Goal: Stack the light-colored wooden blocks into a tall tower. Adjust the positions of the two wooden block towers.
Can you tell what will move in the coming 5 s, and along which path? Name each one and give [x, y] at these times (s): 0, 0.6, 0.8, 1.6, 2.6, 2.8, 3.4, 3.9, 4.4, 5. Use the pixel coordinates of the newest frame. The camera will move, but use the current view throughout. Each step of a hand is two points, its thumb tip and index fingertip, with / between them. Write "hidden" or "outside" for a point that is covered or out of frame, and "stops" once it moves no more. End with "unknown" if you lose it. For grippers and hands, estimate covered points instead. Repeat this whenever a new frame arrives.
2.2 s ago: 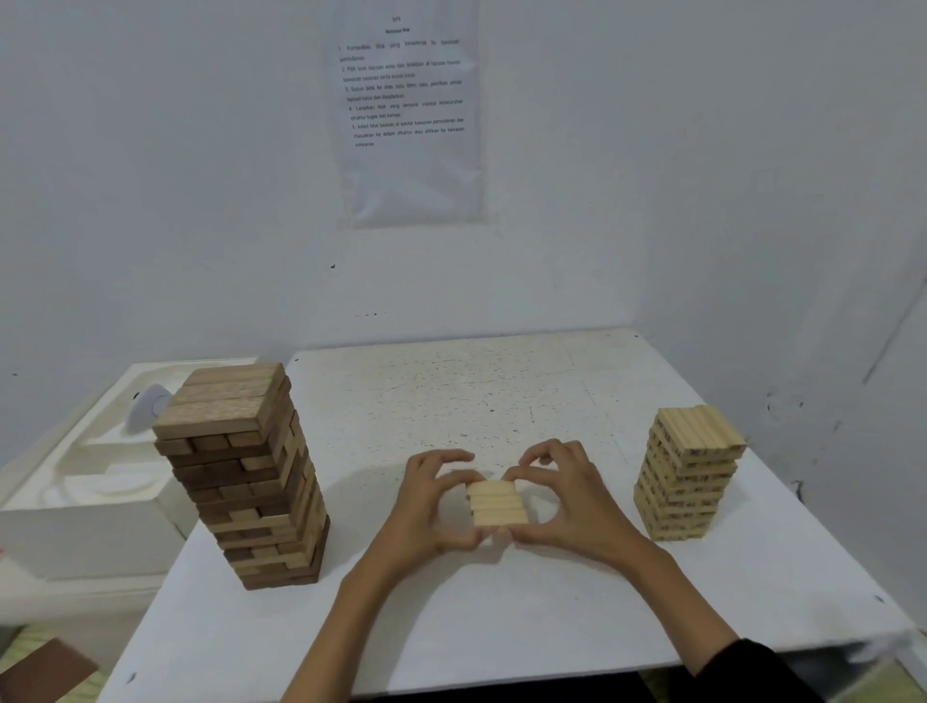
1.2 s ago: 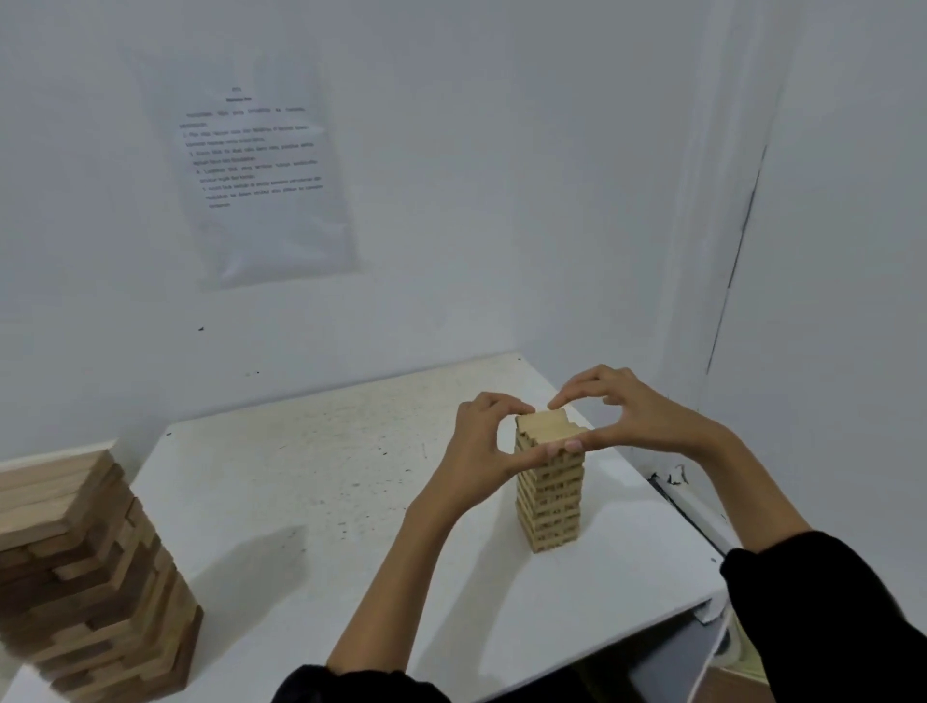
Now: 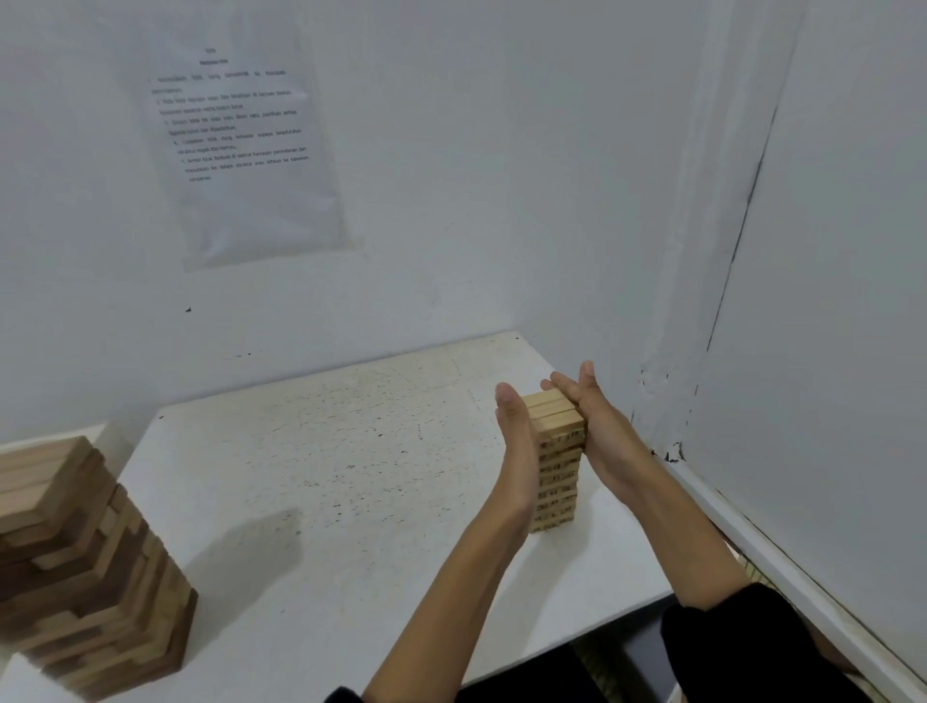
dark wooden block tower: [84, 568] [84, 568] [84, 568] [84, 568] [151, 533] [187, 515] [290, 469] [324, 457] [325, 457] [332, 455]
left hand: [512, 383]/[565, 388] [388, 330]/[397, 301] [127, 295]/[181, 265] outside/[97, 574] [122, 580]/[173, 553] [158, 561]/[206, 535] [252, 506]/[290, 480] [284, 494]/[326, 474] [313, 588]/[282, 488] [338, 565]/[300, 476]
right hand: [577, 363]/[543, 372] [434, 351]/[422, 319] [304, 378]/[303, 341] [174, 550]/[136, 545] [211, 533]/[167, 541] [242, 517]/[199, 528] [323, 481]/[282, 491] [358, 474]/[321, 485] [354, 565]/[353, 482] [339, 564]/[341, 498]

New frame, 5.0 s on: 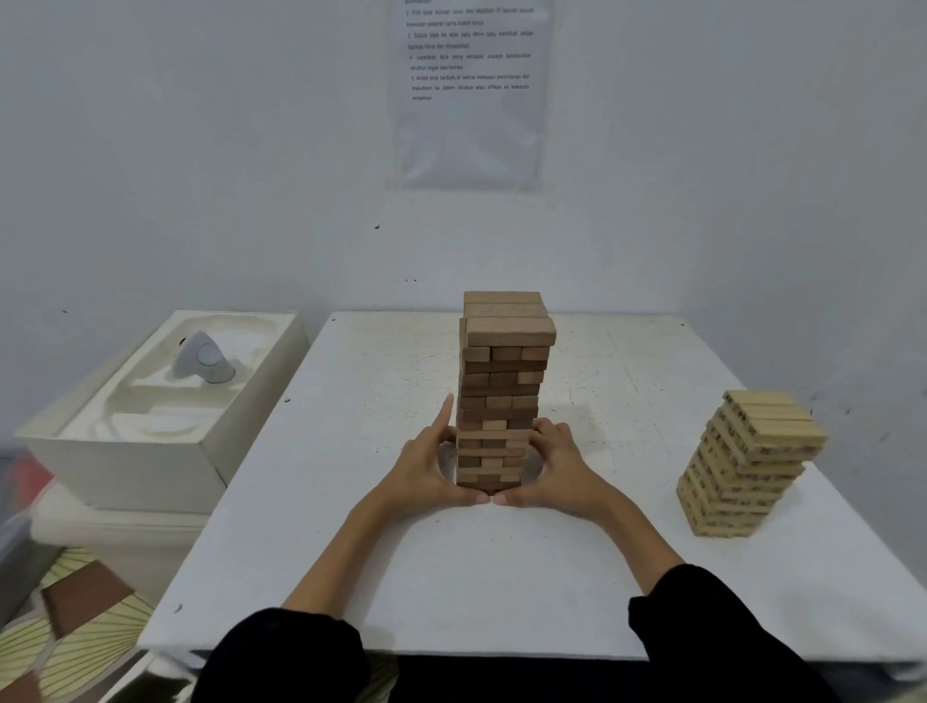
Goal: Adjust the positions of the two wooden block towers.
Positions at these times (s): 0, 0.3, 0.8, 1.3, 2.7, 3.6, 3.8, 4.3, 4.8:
left hand: [490, 498]/[459, 405] [489, 499]/[460, 407] [467, 443]/[463, 401] [480, 489]/[464, 408] [488, 503]/[481, 417] [436, 396]/[474, 386] [437, 394]/[475, 387] [498, 434]/[461, 335] [498, 426]/[463, 336]
right hand: [489, 497]/[497, 437] [488, 494]/[497, 434] [520, 467]/[512, 403] [505, 488]/[500, 434] [499, 498]/[514, 441] [542, 400]/[486, 394] [543, 400]/[488, 393] [501, 443]/[499, 383] [506, 437]/[502, 377]

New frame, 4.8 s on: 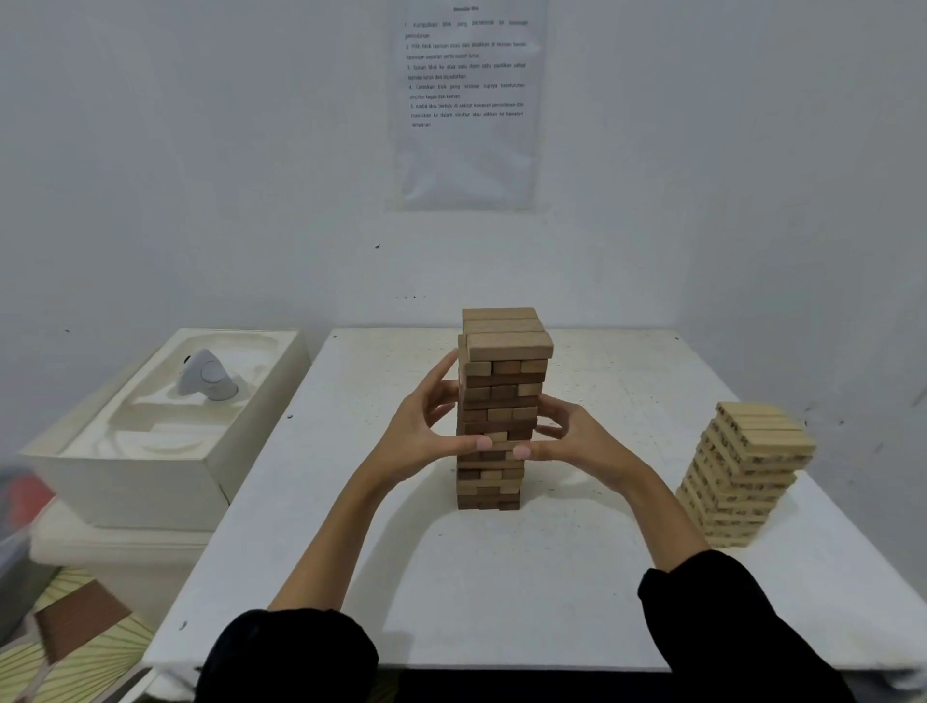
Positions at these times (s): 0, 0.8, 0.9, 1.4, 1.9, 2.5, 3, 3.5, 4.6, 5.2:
left hand: [498, 439]/[462, 352] [428, 371]/[467, 351] [435, 373]/[461, 348] [503, 431]/[466, 362] [415, 305]/[452, 293] [413, 305]/[462, 291] [505, 416]/[453, 336] [498, 435]/[461, 350] [492, 438]/[460, 355] [482, 522]/[470, 425]
right hand: [505, 450]/[501, 391] [557, 349]/[509, 337] [558, 347]/[499, 335] [502, 427]/[492, 369] [580, 297]/[543, 285] [539, 294]/[506, 298] [499, 414]/[506, 353] [502, 438]/[503, 371] [501, 435]/[506, 372] [505, 514]/[501, 435]

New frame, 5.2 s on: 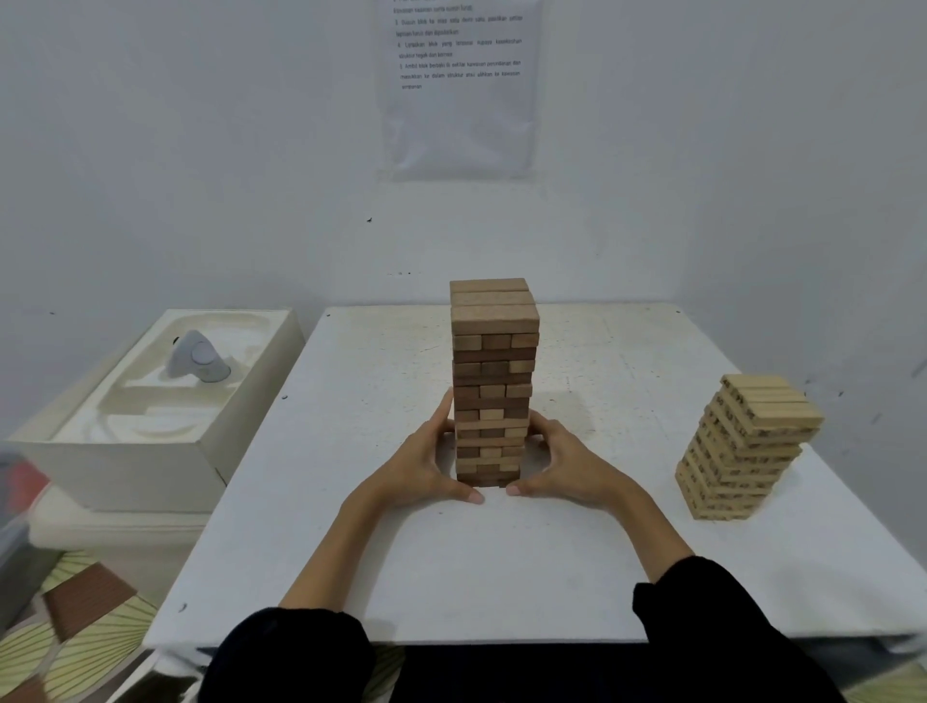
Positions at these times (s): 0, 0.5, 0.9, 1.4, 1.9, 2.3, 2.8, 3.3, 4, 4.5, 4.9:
left hand: [483, 499]/[469, 403] [489, 492]/[476, 404] [486, 492]/[479, 419] [486, 488]/[480, 427] [489, 487]/[481, 421] [492, 486]/[481, 422] [488, 485]/[483, 422] [454, 376]/[432, 317] [486, 412]/[449, 334] stops
right hand: [505, 490]/[501, 411] [501, 487]/[500, 419] [488, 485]/[492, 424] [490, 483]/[492, 425] [487, 489]/[494, 419] [479, 487]/[488, 415] [480, 484]/[488, 418] [534, 404]/[537, 345] [496, 432]/[512, 347] stops

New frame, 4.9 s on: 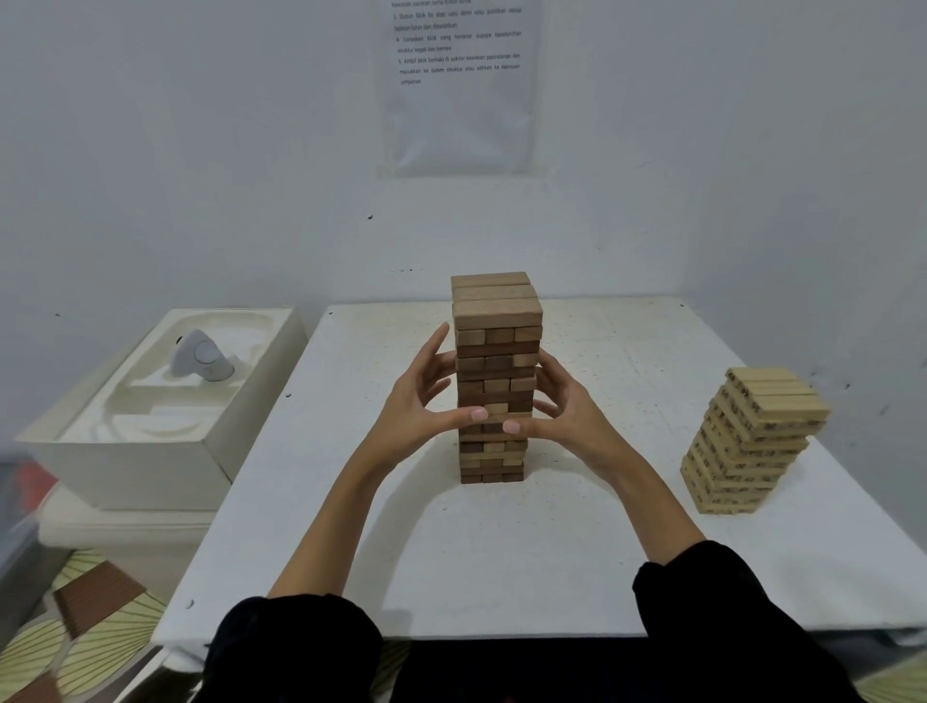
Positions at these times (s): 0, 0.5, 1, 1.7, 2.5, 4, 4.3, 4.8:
dark wooden block tower: [495, 378] [496, 379] [496, 379] [495, 378] [496, 379] [480, 347] [471, 331] [466, 322]
left hand: [488, 411]/[450, 332] [489, 386]/[464, 329] [490, 397]/[472, 333] [479, 477]/[468, 395] [494, 485]/[486, 412] [477, 439]/[472, 386] [466, 417]/[464, 369] [463, 406]/[457, 359]
right hand: [497, 427]/[516, 347] [502, 432]/[507, 373] [506, 387]/[510, 342] [507, 493]/[510, 404] [490, 483]/[492, 420] [468, 440]/[473, 390] [454, 418]/[463, 370] [465, 407]/[473, 358]

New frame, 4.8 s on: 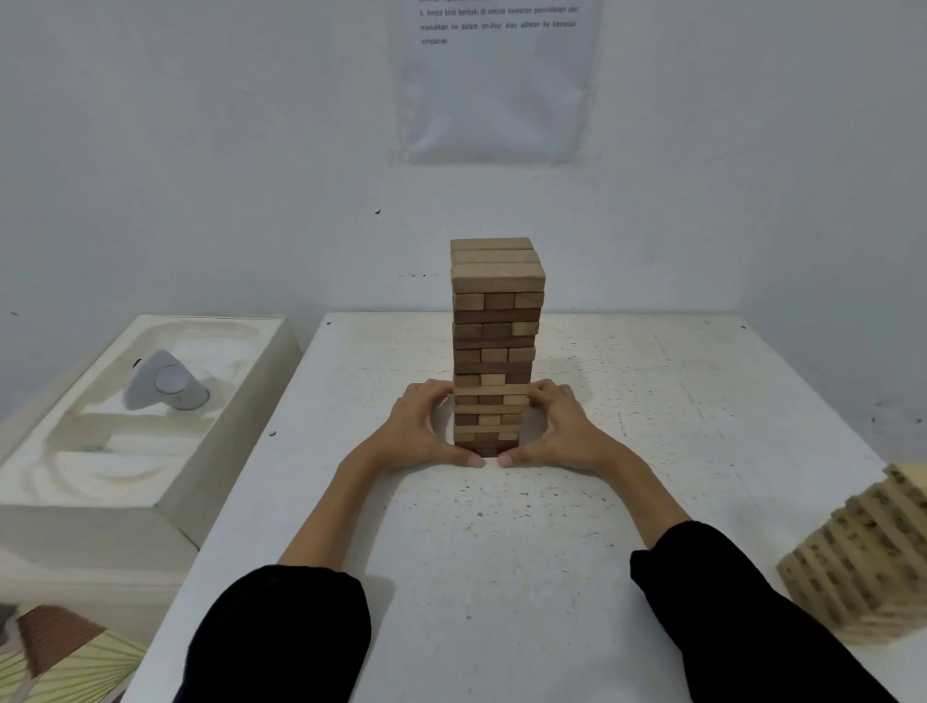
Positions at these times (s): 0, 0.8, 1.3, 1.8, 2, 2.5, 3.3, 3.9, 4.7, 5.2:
dark wooden block tower: [494, 348] [495, 349] [494, 346] [493, 345] [493, 345] [484, 333] [479, 318] stops
left hand: [490, 459]/[480, 393] [481, 455]/[472, 398] [485, 448]/[468, 372] [423, 391]/[459, 373] [438, 390]/[485, 377] [432, 378]/[471, 365] [424, 358]/[470, 349] [466, 430]/[446, 367] [479, 421]/[452, 351] [446, 422]/[440, 360]
right hand: [493, 461]/[500, 391] [494, 453]/[498, 399] [488, 455]/[512, 375] [538, 395]/[510, 376] [530, 399]/[503, 376] [519, 388]/[499, 366] [513, 366]/[484, 345] [480, 421]/[501, 367] [473, 417]/[492, 358] [480, 421]/[493, 365]

